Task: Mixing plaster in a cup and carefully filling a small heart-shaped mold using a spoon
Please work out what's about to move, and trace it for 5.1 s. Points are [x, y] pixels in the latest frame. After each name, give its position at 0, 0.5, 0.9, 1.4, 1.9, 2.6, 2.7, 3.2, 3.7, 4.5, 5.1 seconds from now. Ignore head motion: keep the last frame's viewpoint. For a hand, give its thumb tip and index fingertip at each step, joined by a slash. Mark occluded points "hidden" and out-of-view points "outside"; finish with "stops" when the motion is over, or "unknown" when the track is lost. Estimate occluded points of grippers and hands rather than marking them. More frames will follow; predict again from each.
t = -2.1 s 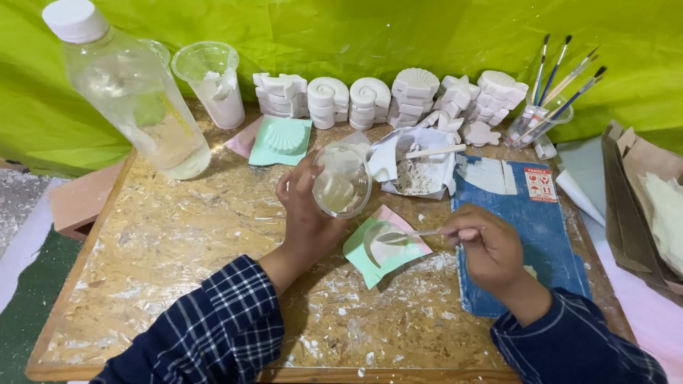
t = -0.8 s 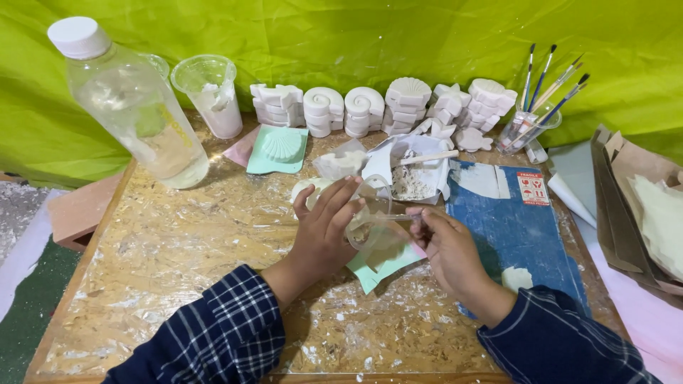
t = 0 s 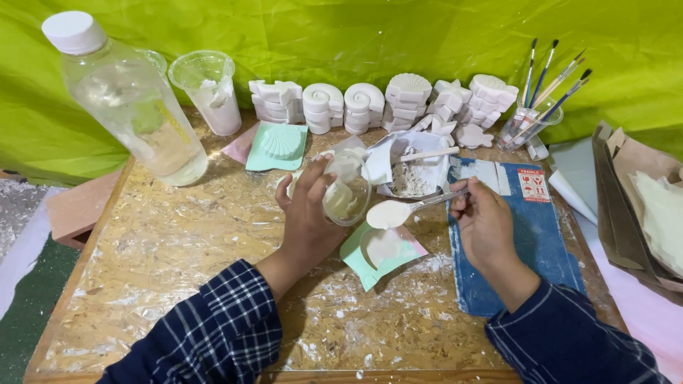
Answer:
clear plastic cup of plaster mix: [345, 192] [344, 190] [343, 191] [342, 191] [343, 192] [343, 192] [344, 192] [343, 192] [351, 209] [362, 211] [361, 207]
clear plastic spoon: [416, 206] [421, 211] [416, 218] [408, 238] [407, 241] [407, 240] [406, 244] [409, 241] [408, 206] [388, 215] [396, 207]
left hand: [362, 206]/[333, 176] [362, 208]/[331, 175] [363, 209]/[331, 173] [363, 211]/[330, 175] [363, 213]/[330, 175] [363, 212]/[330, 176] [364, 212]/[330, 175] [363, 212]/[329, 176] [368, 221]/[344, 189] [368, 214]/[361, 195] [372, 217]/[357, 192]
right hand: [473, 180]/[452, 188] [481, 174]/[452, 190] [485, 190]/[456, 205] [446, 245]/[424, 241] [438, 254]/[418, 248] [434, 262]/[417, 253] [424, 258]/[411, 254] [444, 256]/[423, 249] [482, 207]/[453, 209] [431, 211]/[414, 208] [446, 200]/[427, 196]

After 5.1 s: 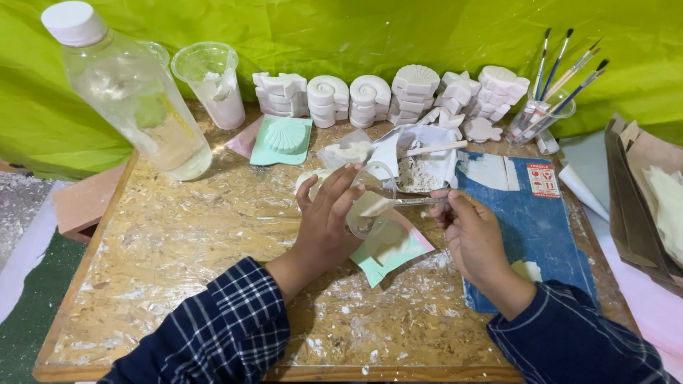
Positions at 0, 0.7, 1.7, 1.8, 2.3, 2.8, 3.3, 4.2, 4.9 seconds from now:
clear plastic cup of plaster mix: [368, 202] [342, 181] [337, 179] [337, 180] [338, 179] [335, 178] [336, 179] stops
clear plastic spoon: [403, 202] [428, 205] [417, 233] stops
left hand: [379, 212]/[365, 187] [359, 195]/[323, 167] [356, 195]/[315, 165] [357, 195]/[315, 165] [356, 195]/[316, 166] [354, 194]/[312, 167] [357, 195]/[314, 168] stops
right hand: [454, 195]/[435, 191] [487, 173]/[462, 186] [449, 232]/[431, 232] [449, 235]/[430, 235] [445, 237]/[426, 237] [444, 243]/[426, 241] [443, 239]/[425, 241] [459, 234]/[432, 239] [456, 224]/[432, 236]

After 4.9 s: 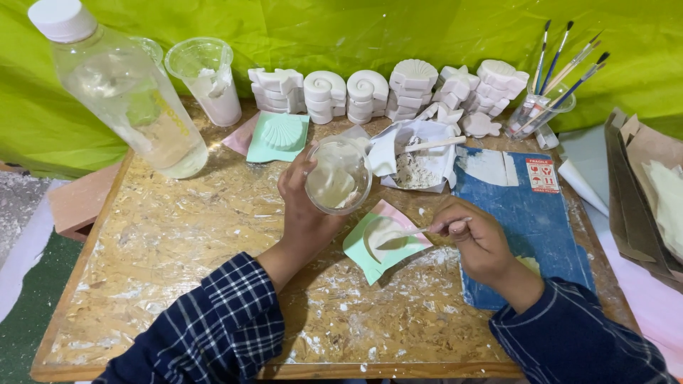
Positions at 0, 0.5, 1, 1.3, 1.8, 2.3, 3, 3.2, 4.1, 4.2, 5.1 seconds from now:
clear plastic cup of plaster mix: [337, 179] [363, 203] [383, 216] [370, 207] [355, 195] [347, 181] [347, 182] [346, 182] [352, 193] [354, 196] [355, 188]
clear plastic spoon: [419, 231] [409, 201] [402, 211] [398, 202] [410, 195] [423, 206] [431, 214] [419, 229] [417, 238] [411, 241] [410, 242]
left hand: [359, 194]/[316, 164] [376, 218]/[352, 193] [387, 219]/[388, 221] [379, 208]/[371, 197] [369, 200]/[350, 177] [362, 196]/[332, 166] [365, 201]/[331, 169] [366, 201]/[332, 167] [370, 215]/[332, 180] [371, 219]/[333, 183] [373, 212]/[336, 170]
right hand: [457, 220]/[432, 232] [456, 215]/[439, 210] [423, 211]/[406, 207] [445, 197]/[429, 193] [473, 180]/[455, 183] [484, 169]/[462, 184] [503, 185]/[473, 202] [464, 213]/[440, 222] [452, 253]/[431, 246] [434, 268]/[422, 257] [430, 261]/[420, 259]

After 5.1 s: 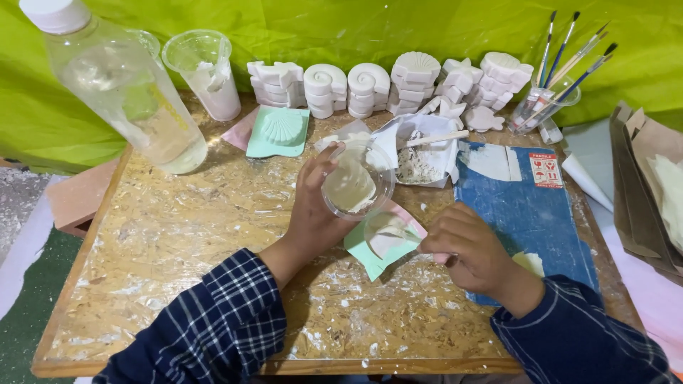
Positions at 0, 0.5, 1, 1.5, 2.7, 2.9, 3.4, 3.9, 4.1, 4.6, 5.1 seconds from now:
clear plastic cup of plaster mix: [355, 183] [355, 183] [352, 183] [351, 181] [384, 212] [385, 213] [368, 191] [347, 179] stops
clear plastic spoon: [412, 238] [420, 238] [411, 240] [433, 230] [387, 222] [389, 219] [398, 196] [419, 193] [425, 200] [428, 203] [439, 207]
left hand: [375, 207]/[336, 165] [374, 204]/[334, 166] [374, 207]/[329, 167] [374, 204]/[329, 166] [390, 224]/[381, 205] [391, 223]/[383, 203] [381, 207]/[358, 175] [368, 195]/[326, 162] [364, 191]/[319, 161] stops
right hand: [432, 257]/[422, 254] [451, 260]/[432, 251] [435, 255]/[419, 252] [489, 234]/[455, 233] [402, 224]/[392, 213] [405, 218]/[391, 209] [446, 191]/[430, 189] [477, 172]/[456, 177] [483, 167]/[459, 178] [496, 168]/[467, 183] [511, 183]/[478, 197]

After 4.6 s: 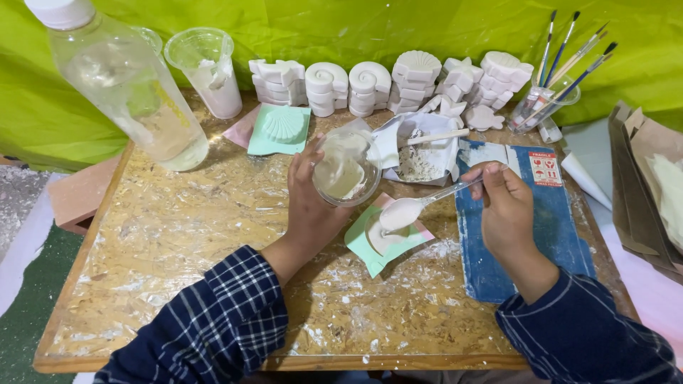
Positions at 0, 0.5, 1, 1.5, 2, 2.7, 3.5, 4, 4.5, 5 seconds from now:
clear plastic spoon: [429, 199] [440, 203] [423, 217] [420, 224] [408, 231] [409, 237] [418, 244] [429, 227] [440, 215] [459, 194]
left hand: [364, 187]/[322, 155] [363, 188]/[322, 156] [364, 189]/[323, 155] [364, 189]/[324, 155] [364, 189]/[323, 154] [365, 190]/[324, 155] [366, 189]/[324, 155] [365, 190]/[324, 155] [364, 189]/[322, 154] [371, 201]/[331, 169]
right hand: [496, 165]/[467, 179] [511, 179]/[478, 193] [463, 212]/[438, 215] [453, 235]/[431, 230] [436, 257]/[419, 247] [437, 268]/[420, 255] [459, 274]/[428, 260] [468, 248]/[440, 235] [493, 225]/[457, 221] [541, 198]/[518, 201]

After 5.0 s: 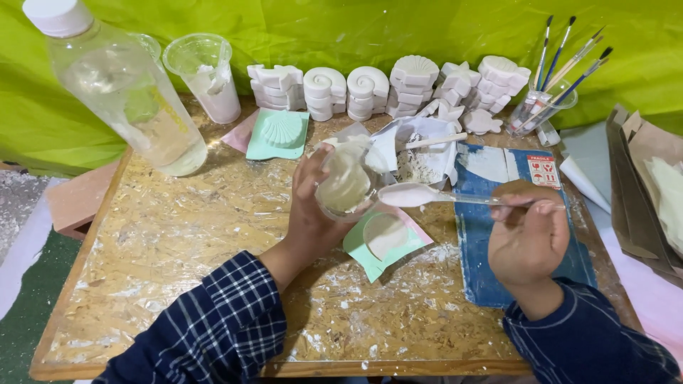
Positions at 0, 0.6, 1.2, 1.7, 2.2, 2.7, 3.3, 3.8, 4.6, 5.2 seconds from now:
clear plastic cup of plaster mix: [350, 182] [384, 213] [369, 187] [343, 170] stops
clear plastic spoon: [459, 198] [385, 223] [397, 194] [430, 200] [434, 214] [426, 227] [422, 228] [417, 231] stops
left hand: [371, 206]/[330, 174] [394, 234]/[378, 214] [381, 203]/[363, 175] [359, 190]/[324, 160] stops
right hand: [541, 203]/[518, 206] [407, 234]/[393, 221] [444, 192]/[425, 189] [494, 169]/[468, 180] [491, 192]/[462, 206] [472, 229]/[447, 229] [462, 222]/[440, 224] [449, 226]/[431, 228] [441, 234]/[428, 234] [443, 235]/[429, 231]

